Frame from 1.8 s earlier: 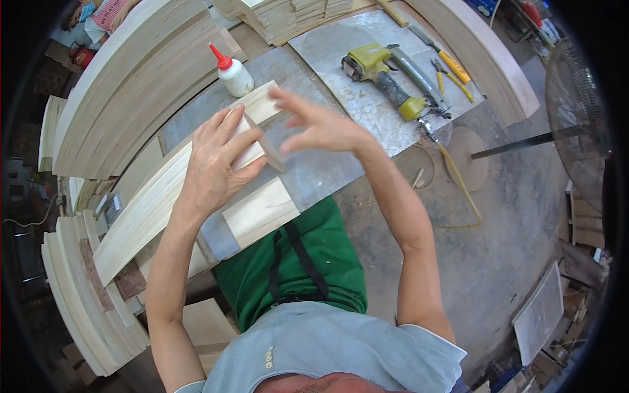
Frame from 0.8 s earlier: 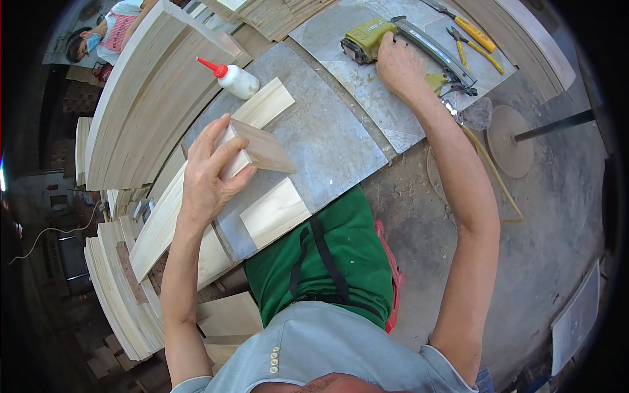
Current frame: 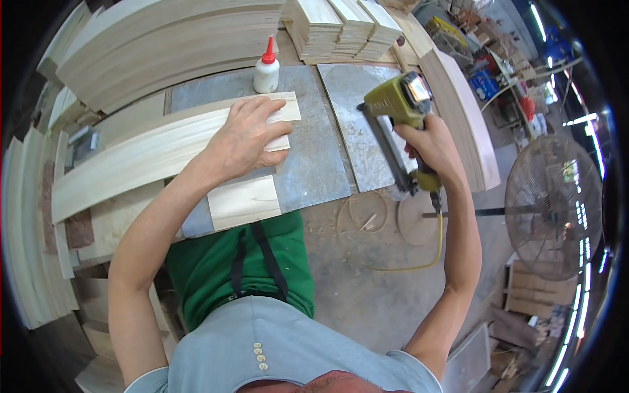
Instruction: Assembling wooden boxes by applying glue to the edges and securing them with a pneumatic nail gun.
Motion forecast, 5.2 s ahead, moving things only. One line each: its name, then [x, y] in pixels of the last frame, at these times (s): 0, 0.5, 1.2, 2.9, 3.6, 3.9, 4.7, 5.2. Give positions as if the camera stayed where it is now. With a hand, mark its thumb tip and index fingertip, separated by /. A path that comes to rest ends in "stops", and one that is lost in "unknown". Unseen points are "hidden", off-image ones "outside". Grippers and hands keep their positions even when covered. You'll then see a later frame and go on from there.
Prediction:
green pneumatic nail gun: [401, 118] [351, 120] [342, 119] [351, 140] [350, 140] [364, 106] [328, 70] [320, 67]
long wooden plank: [157, 155] [154, 155] [159, 152] [216, 129] [204, 135] [200, 138] [182, 159] [182, 159]
small wooden end panel: [281, 163] hidden hidden [283, 138] [282, 140] [283, 135] hidden hidden
left hand: [277, 151]/[283, 128] [287, 154]/[292, 130] [286, 153]/[293, 128] [265, 111]/[270, 108] [263, 115]/[268, 110] [269, 113]/[278, 107] [275, 117]/[283, 110] [275, 116]/[279, 98]
right hand: [401, 130]/[404, 131] [358, 149]/[369, 145] [347, 143]/[354, 133] [363, 152]/[361, 147] [361, 150]/[360, 146] [374, 128]/[370, 123] [344, 87]/[342, 80] [342, 81]/[342, 76]

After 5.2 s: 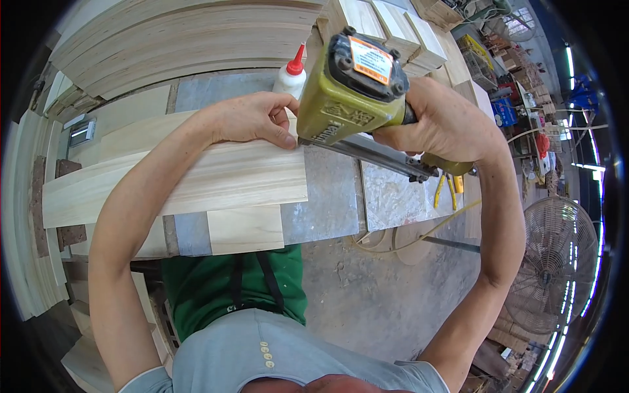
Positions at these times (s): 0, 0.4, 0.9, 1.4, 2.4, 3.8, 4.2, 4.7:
green pneumatic nail gun: [362, 108] [374, 141] [365, 140] [426, 165] [381, 171] [319, 288] stops
long wooden plank: [182, 182] [182, 182] [186, 180] [168, 178] [148, 179] [112, 190] [158, 115] [193, 109]
small wooden end panel: hidden hidden hidden [293, 199] [284, 207] [139, 316] [189, 300] [292, 281]
left hand: [294, 146]/[301, 121] [294, 147]/[300, 122] [293, 143]/[300, 119] [281, 149]/[282, 116] [169, 196]/[180, 185] [76, 203]/[100, 144] [158, 191]/[183, 136] [205, 173]/[199, 103]
right hand: [386, 138]/[385, 125] [396, 174]/[393, 155] [387, 174]/[387, 155] [416, 173]/[420, 168] [379, 174]/[396, 157] [395, 183]/[390, 152] [377, 216]/[368, 151] [271, 221]/[283, 76]

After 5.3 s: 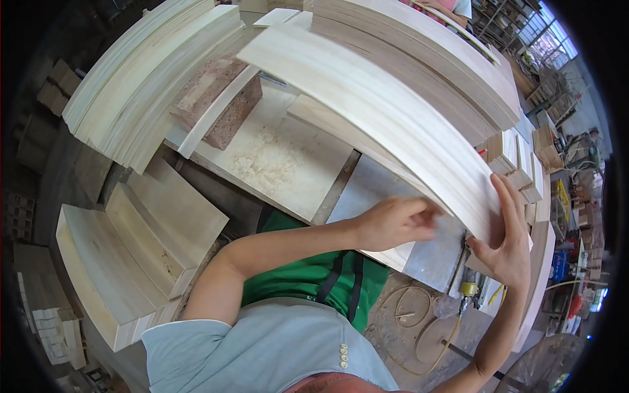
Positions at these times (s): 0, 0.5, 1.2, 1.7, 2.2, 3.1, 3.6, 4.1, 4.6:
long wooden plank: [398, 123] [408, 154] [542, 164] [462, 194] [387, 163] [381, 157] [397, 169] [407, 184] [407, 188]
small wooden end panel: [480, 261] [459, 249] [426, 229] [345, 136] [277, 152] [264, 121] [312, 144] hidden hidden
small wooden end panel: [391, 255] [389, 246] [372, 238] stops
left hand: [424, 235]/[433, 216] [369, 265]/[393, 240] [465, 280]/[491, 231] [409, 160]/[428, 141] [356, 176]/[361, 176] [272, 113]/[277, 108] [378, 260]/[404, 238] [394, 202]/[436, 182] [390, 204]/[433, 181]
right hand: [479, 243]/[496, 177] [467, 250]/[481, 189] [496, 225]/[544, 194] [491, 233]/[487, 224] [401, 194]/[398, 186] [445, 223]/[434, 219] [435, 222]/[426, 222] [399, 258]/[388, 260] [383, 262]/[374, 266]

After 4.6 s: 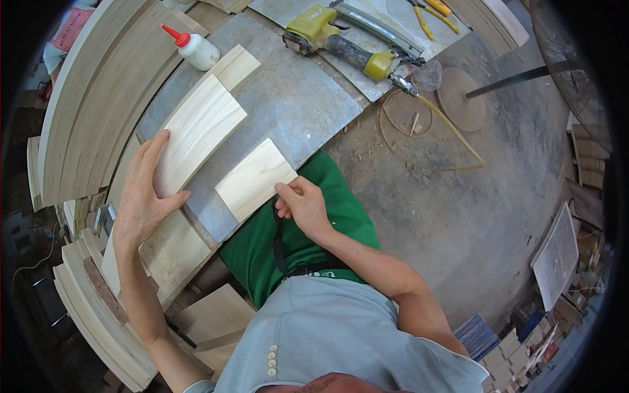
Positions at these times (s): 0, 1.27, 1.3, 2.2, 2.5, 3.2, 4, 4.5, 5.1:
green pneumatic nail gun: [341, 43] [341, 43] [341, 43] [341, 43] [341, 43] [341, 43] [332, 30] [318, 31] [278, 60]
long wooden plank: [162, 177] [162, 186] [162, 186] [160, 187] [152, 190] [153, 189] [147, 200] [157, 197] [158, 197]
small wooden end panel: [255, 179] [269, 126] [269, 126] [269, 125] [258, 116] [241, 108] [274, 135] hidden hidden
left hand: [181, 198]/[164, 132] [191, 213]/[170, 143] [191, 213]/[171, 143] [214, 195]/[184, 122] [258, 142]/[248, 88] [250, 139]/[240, 102] [257, 132]/[248, 101] [264, 131]/[253, 97] [261, 129]/[254, 90]
right hand: [278, 187]/[282, 196] [270, 136]/[278, 131] [270, 136]/[277, 131] [266, 134]/[274, 129] [262, 134]/[272, 128] [259, 138]/[270, 129] [332, 49]/[341, 24] [341, 80]/[360, 69] [292, 112]/[336, 98]

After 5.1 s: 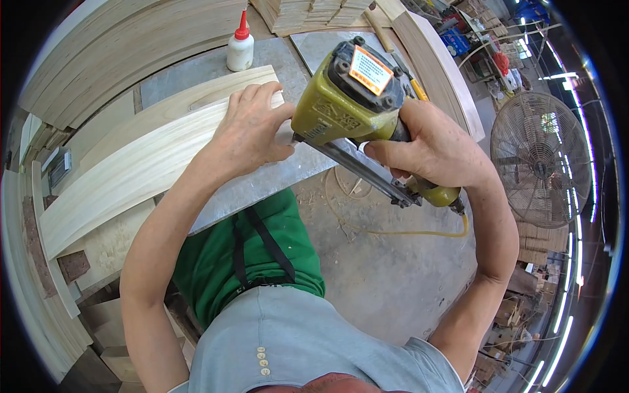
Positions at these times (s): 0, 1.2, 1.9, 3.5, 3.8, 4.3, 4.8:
green pneumatic nail gun: [359, 110] [380, 100] [383, 76] [334, 45] [327, 38] [338, 56] [335, 58]
long wooden plank: [155, 162] [181, 152] [186, 151] [177, 170] stops
left hand: [285, 145]/[295, 113] [259, 95]/[262, 94] [264, 100]/[267, 102] [273, 105]/[280, 96] [270, 105]/[281, 94] [270, 103]/[279, 91] [271, 101]/[279, 88]
right hand: [370, 148]/[389, 151] [378, 126]/[370, 120] [380, 111]/[373, 104] [359, 84]/[357, 75] [357, 75]/[350, 65] [375, 96]/[367, 82] [371, 97]/[362, 85]

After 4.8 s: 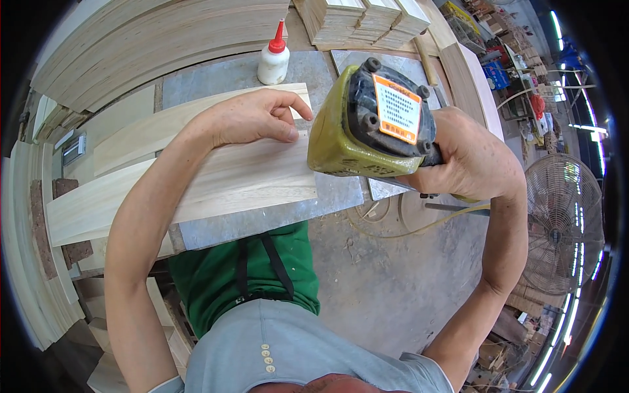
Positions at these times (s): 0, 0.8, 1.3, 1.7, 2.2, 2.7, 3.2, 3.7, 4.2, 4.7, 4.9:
green pneumatic nail gun: [375, 136] [429, 134] [390, 129] [386, 140] [393, 155] stops
long wooden plank: [192, 189] [181, 181] [135, 192] [148, 186] [99, 70] [130, 180] [200, 192] [204, 184] [189, 190] stops
small wooden end panel: hidden hidden [63, 255] [68, 253] [94, 244] hidden [75, 219] [78, 224] stops
small wooden end panel: hidden [298, 180] [328, 158] [320, 167] outside [350, 150] [361, 144] [345, 151] [342, 157] stops
white glue bottle with red nozzle: [273, 62] [273, 62] [273, 62] [273, 62] [273, 62] [273, 62] [273, 62] [273, 62] [282, 56] [231, 179] [227, 217]
left hand: [296, 135]/[308, 118] [284, 133]/[288, 108] [171, 267]/[164, 266] [145, 221]/[132, 173] [77, 188]/[68, 83] [140, 217]/[126, 171] [186, 215]/[197, 201] [201, 202]/[202, 203] [290, 70]/[281, 46] [259, 197]/[218, 145] [256, 234]/[219, 189]
right hand: [405, 172]/[398, 149] [429, 147]/[435, 138] [387, 140]/[402, 120] [380, 155]/[395, 137] [313, 228]/[311, 212] [345, 184]/[346, 167] [352, 174]/[351, 171] [342, 179]/[344, 175] [343, 221]/[349, 206] [286, 195]/[259, 179] [272, 210]/[247, 193]

